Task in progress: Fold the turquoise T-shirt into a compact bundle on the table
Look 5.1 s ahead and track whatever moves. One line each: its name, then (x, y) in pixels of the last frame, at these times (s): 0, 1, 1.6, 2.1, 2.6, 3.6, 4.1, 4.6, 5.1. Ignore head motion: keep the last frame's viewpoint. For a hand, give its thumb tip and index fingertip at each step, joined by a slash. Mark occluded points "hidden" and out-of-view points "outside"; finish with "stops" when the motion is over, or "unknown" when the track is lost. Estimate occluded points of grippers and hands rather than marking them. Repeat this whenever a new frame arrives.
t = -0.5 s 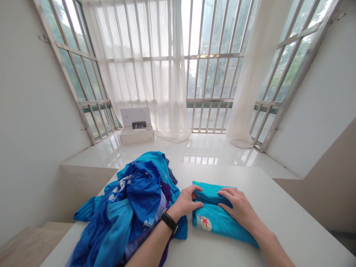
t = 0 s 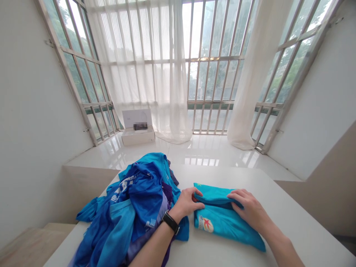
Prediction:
left hand: (205, 208)/(203, 197) (203, 205)/(202, 200) (203, 206)/(202, 199) (204, 206)/(202, 201) (202, 204)/(202, 202) (228, 212)/(223, 196) (230, 217)/(227, 200) (225, 214)/(226, 199) (219, 209)/(218, 196)
right hand: (232, 201)/(227, 200) (232, 213)/(229, 209) (235, 213)/(234, 210) (243, 213)/(236, 211) (242, 215)/(238, 218) (233, 218)/(235, 220) (235, 215)/(243, 222) (215, 209)/(218, 194) (227, 211)/(229, 199)

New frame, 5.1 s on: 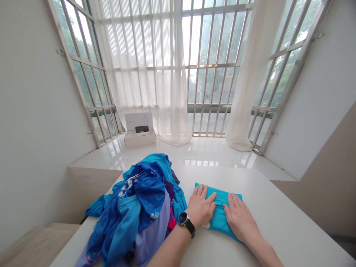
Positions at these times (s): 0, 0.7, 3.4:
turquoise T-shirt: (220, 211) (220, 211) (243, 246)
left hand: (217, 204)/(216, 193) (216, 204)/(217, 195) (217, 207)/(241, 223)
right hand: (225, 207)/(227, 197) (225, 206)/(223, 194) (266, 244)/(250, 230)

